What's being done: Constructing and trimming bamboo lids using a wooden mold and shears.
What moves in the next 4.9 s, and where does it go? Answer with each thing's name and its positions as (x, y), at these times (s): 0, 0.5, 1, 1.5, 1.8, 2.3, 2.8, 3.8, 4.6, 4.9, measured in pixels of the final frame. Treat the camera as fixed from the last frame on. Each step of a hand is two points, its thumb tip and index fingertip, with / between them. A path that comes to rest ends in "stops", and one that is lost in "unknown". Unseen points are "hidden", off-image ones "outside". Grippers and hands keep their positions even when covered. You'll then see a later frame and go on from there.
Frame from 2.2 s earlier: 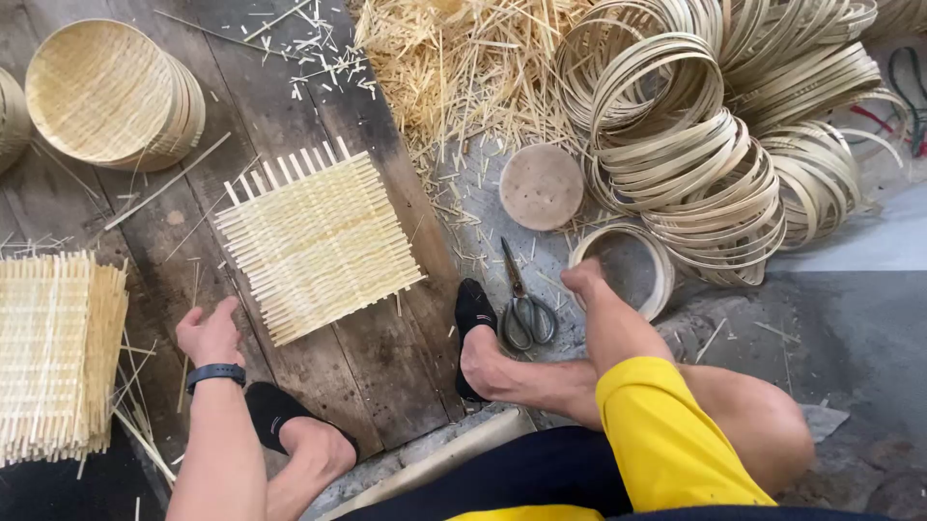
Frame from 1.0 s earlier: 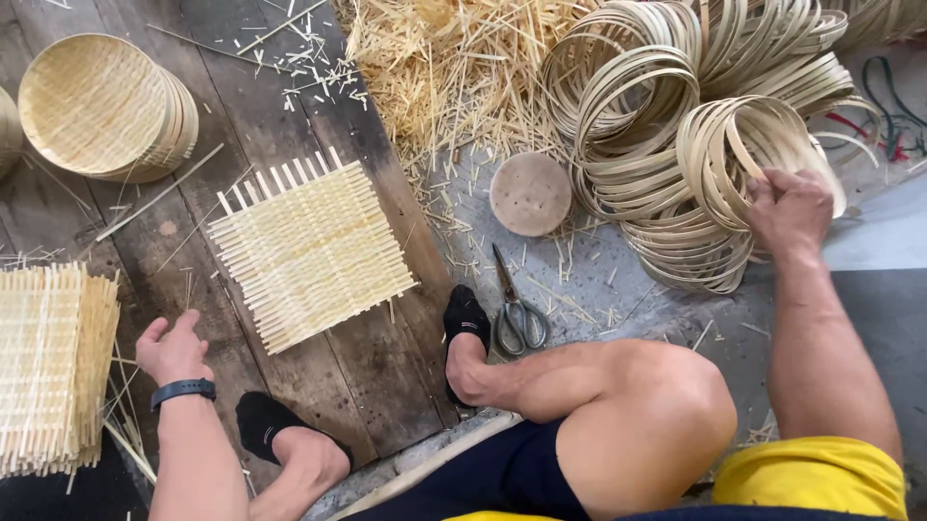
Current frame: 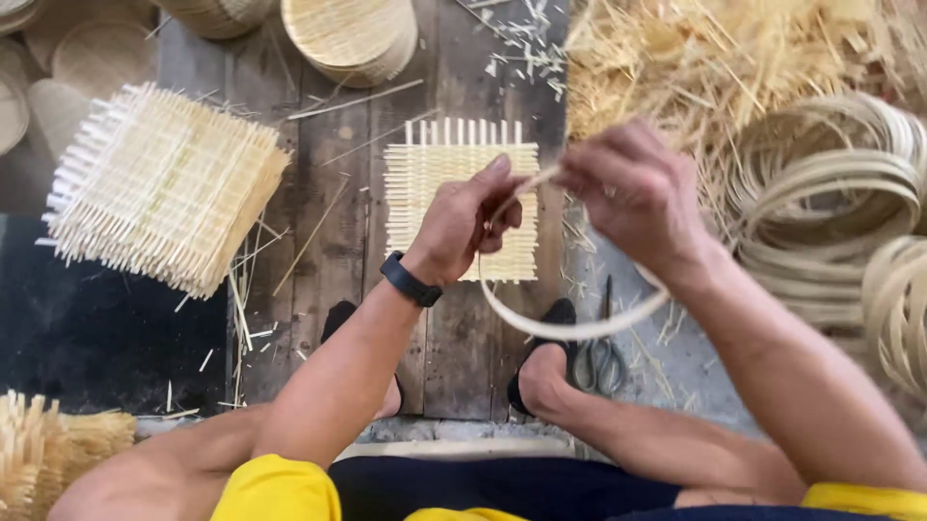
single bamboo hoop: (574, 253) (559, 290) (524, 233) (492, 215) (466, 201) (462, 224) stops
woven bamboo mat: (461, 205) (461, 205) (461, 205) (461, 205) (461, 205) (461, 205) (461, 205) (466, 225) stops
left hand: (497, 159)/(528, 193) (484, 151)/(496, 223) (457, 168)/(471, 178) (416, 173)/(417, 195) (382, 182)/(389, 187) (407, 226)/(398, 219) (405, 228)/(399, 220) (432, 186)/(420, 173) (457, 173)/(456, 168) (451, 168)/(448, 164)
right hand: (560, 176)/(570, 158) (518, 216)/(514, 211) (561, 164)/(565, 162) (585, 166)/(575, 195) (533, 198)/(541, 189) (522, 220)/(528, 209) (523, 224)/(529, 216) (442, 275)/(447, 220) (463, 295)/(473, 306) (436, 292)/(442, 236)

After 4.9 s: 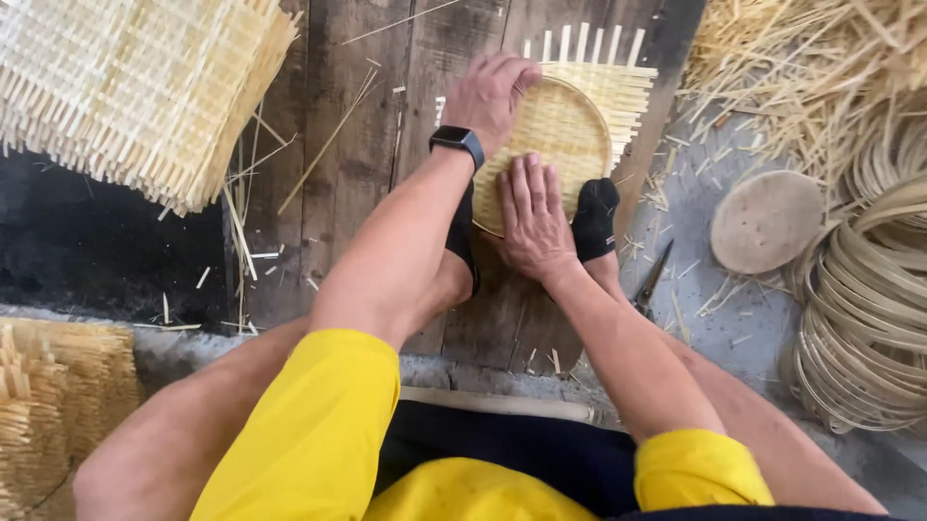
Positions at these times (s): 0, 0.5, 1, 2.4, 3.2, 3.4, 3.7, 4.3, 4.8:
single bamboo hoop: (536, 156) (532, 150) (525, 165) (611, 132) stops
woven bamboo mat: (539, 151) (533, 140) (529, 161) (609, 126) stops
small round wooden mold: (766, 221) (766, 221) (766, 221) (766, 221) (749, 215) (725, 197) (725, 197) (760, 222) (734, 270)
large round wooden mold: hidden hidden hidden (621, 125) (594, 128) stops
metal shears: (650, 285) (650, 285) (650, 285) (650, 285) (650, 285) (650, 285) (663, 307) (753, 267) (688, 317)
left hand: (538, 76)/(531, 66) (525, 51)/(529, 57) (528, 62)/(514, 61) (594, 188)/(624, 181) (625, 159)/(617, 94) (624, 161)/(616, 97) (622, 161)/(623, 99) (751, 180)/(823, 199) (779, 206)/(833, 193)
right hand: (483, 231)/(507, 168) (560, 85)/(578, 38) (585, 56)/(575, 57) (716, 269)/(711, 287) (773, 257)/(784, 250) (696, 275)/(721, 266) (664, 317)/(680, 312) (755, 239)/(779, 233) (681, 291)/(673, 278)

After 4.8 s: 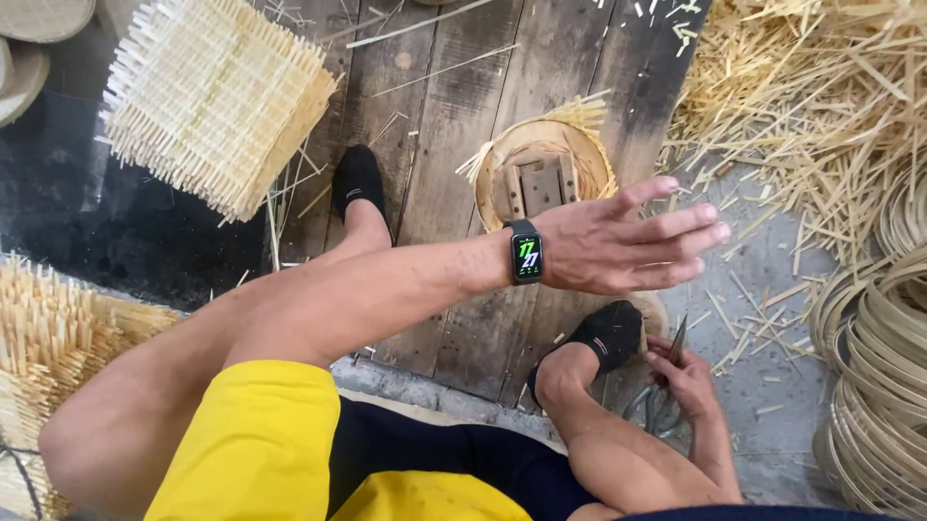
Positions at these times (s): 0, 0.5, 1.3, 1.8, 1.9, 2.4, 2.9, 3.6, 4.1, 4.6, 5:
single bamboo hoop: (545, 185) (545, 185) (578, 213) (567, 230) (566, 232) (567, 232) (570, 231) (571, 230) (575, 238) (565, 230) (569, 231)
woven bamboo mat: (545, 177) (545, 177) (577, 213) (566, 230) (565, 233) (567, 232) (570, 231) (570, 230) (575, 238) (564, 230) (569, 231)
large round wooden mold: (540, 182) (540, 182) (578, 212) (568, 231) (567, 234) (568, 237) (571, 229) (572, 227) (576, 236) (564, 231) (566, 234)
metal shears: (665, 384) (733, 319) (744, 312) (654, 232) (660, 241) (660, 259) (751, 241) (654, 254) (654, 239) (660, 247) (667, 248)
left hand: (657, 268)/(696, 258) (595, 207)/(524, 154) (590, 247)/(592, 199) (579, 269)/(579, 187) (569, 275)/(585, 192) (554, 274)/(602, 206) (560, 275)/(612, 220) (584, 275)/(607, 204) (563, 283)/(615, 225) (592, 280)/(614, 220) (580, 270)/(614, 222)
right hand: (654, 354)/(651, 339) (723, 303)/(755, 292) (699, 335)/(715, 342) (665, 257)/(687, 252) (678, 270)/(692, 264) (656, 280)/(664, 270) (691, 258)/(692, 269) (640, 280)/(681, 274) (660, 271)/(686, 262) (683, 269)/(695, 271) (682, 274)/(698, 269)

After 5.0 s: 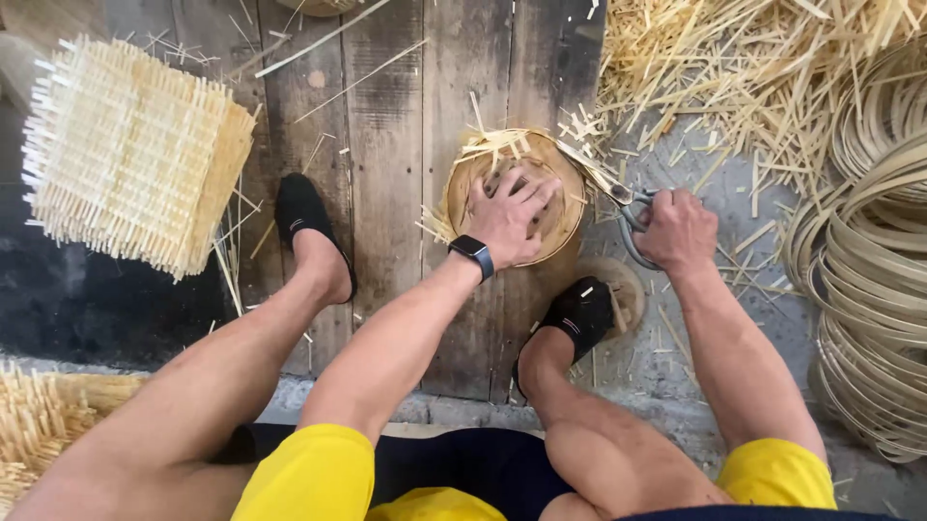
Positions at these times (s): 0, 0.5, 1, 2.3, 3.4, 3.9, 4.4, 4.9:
large round wooden mold: (514, 200) (520, 208) (518, 193) (511, 199) (507, 202) (489, 209) stops
metal shears: (617, 195) (594, 183) (605, 181) (618, 193) (602, 181) (683, 195) stops
left hand: (532, 235)/(556, 179) (516, 255)/(559, 217) (552, 225)/(519, 156) (543, 253)/(560, 179) (499, 248)/(549, 218) (530, 137)/(529, 110) (543, 143)/(533, 137) (476, 109)/(475, 106)
right hand: (642, 216)/(658, 208) (610, 211)/(637, 183) (609, 204)/(644, 181) (636, 207)/(655, 203) (632, 194)/(646, 201) (591, 209)/(613, 190) (564, 197)/(570, 192) (566, 199)/(581, 204)

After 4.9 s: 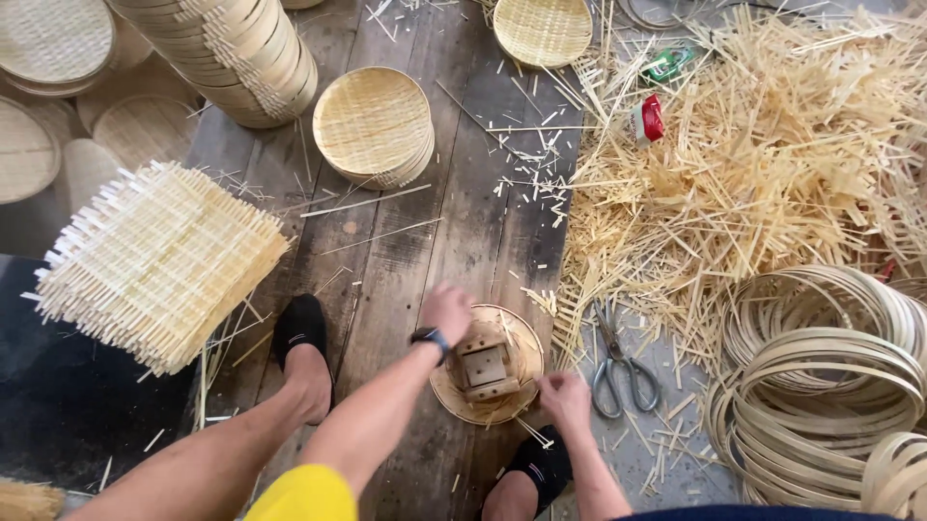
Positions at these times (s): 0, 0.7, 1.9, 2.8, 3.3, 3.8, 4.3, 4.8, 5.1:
single bamboo hoop: (485, 365) (496, 365) (540, 343) (441, 305) (453, 315) (498, 342) (501, 351) (502, 308) (387, 142)
woven bamboo mat: (485, 365) (496, 365) (544, 334) (441, 305) (453, 315) (498, 342) (501, 351) (502, 308) (387, 142)
large round wooden mold: (487, 365) (495, 358) (549, 373) (580, 366) (531, 366) (538, 396) (511, 375) (485, 354) (485, 354)
left hand: (469, 297)/(468, 295) (450, 329)/(454, 331) (515, 330)/(513, 326) (392, 268)/(396, 274) (398, 257)/(403, 263) (458, 281)/(460, 285) (485, 291)/(473, 275) (477, 371)/(487, 351) (392, 203)/(401, 200)
right hand: (535, 375)/(545, 382) (551, 383)/(539, 381) (530, 359)/(540, 348) (596, 390)/(572, 363) (599, 379)/(570, 366) (575, 388)/(560, 374) (551, 385)/(535, 380) (558, 406)/(551, 398) (557, 406)/(549, 402)

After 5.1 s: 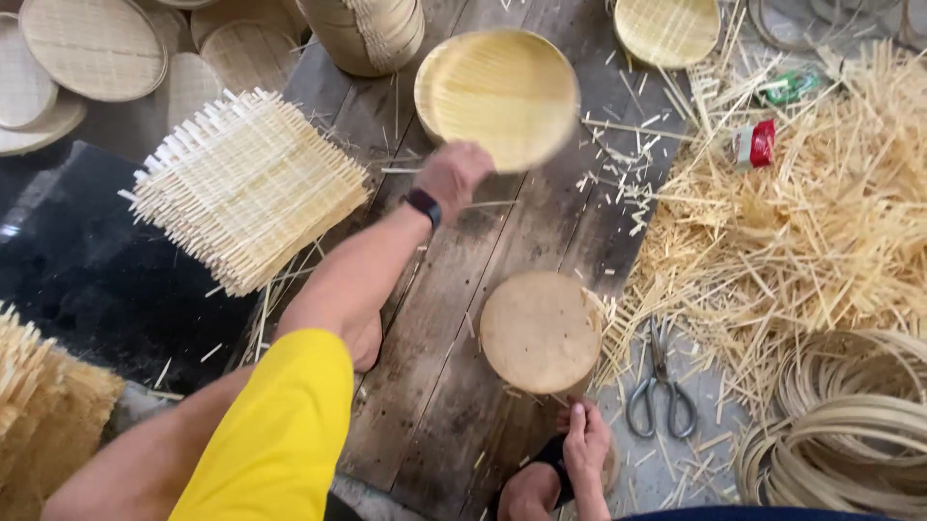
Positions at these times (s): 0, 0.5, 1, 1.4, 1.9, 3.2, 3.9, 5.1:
single bamboo hoop: (503, 100) (474, 68) (503, 68) stops
woven bamboo mat: (503, 100) (474, 68) (503, 68) stops
woven bamboo mat: hidden hidden (263, 180) (253, 182) (237, 172) (252, 161) (531, 344) (505, 329)
left hand: (475, 164)/(484, 164) (454, 141)/(469, 136) (442, 133)/(457, 105) (426, 134)/(442, 106) (363, 190)/(377, 170) (491, 201)/(510, 187) (485, 409)/(495, 391) (466, 306)/(450, 283)
right hand: (578, 406)/(570, 400) (568, 412)/(560, 403) (565, 399)/(559, 396) (563, 391)/(559, 386) (564, 398)/(560, 394) (564, 392)/(562, 388) (577, 381)/(580, 375) outside

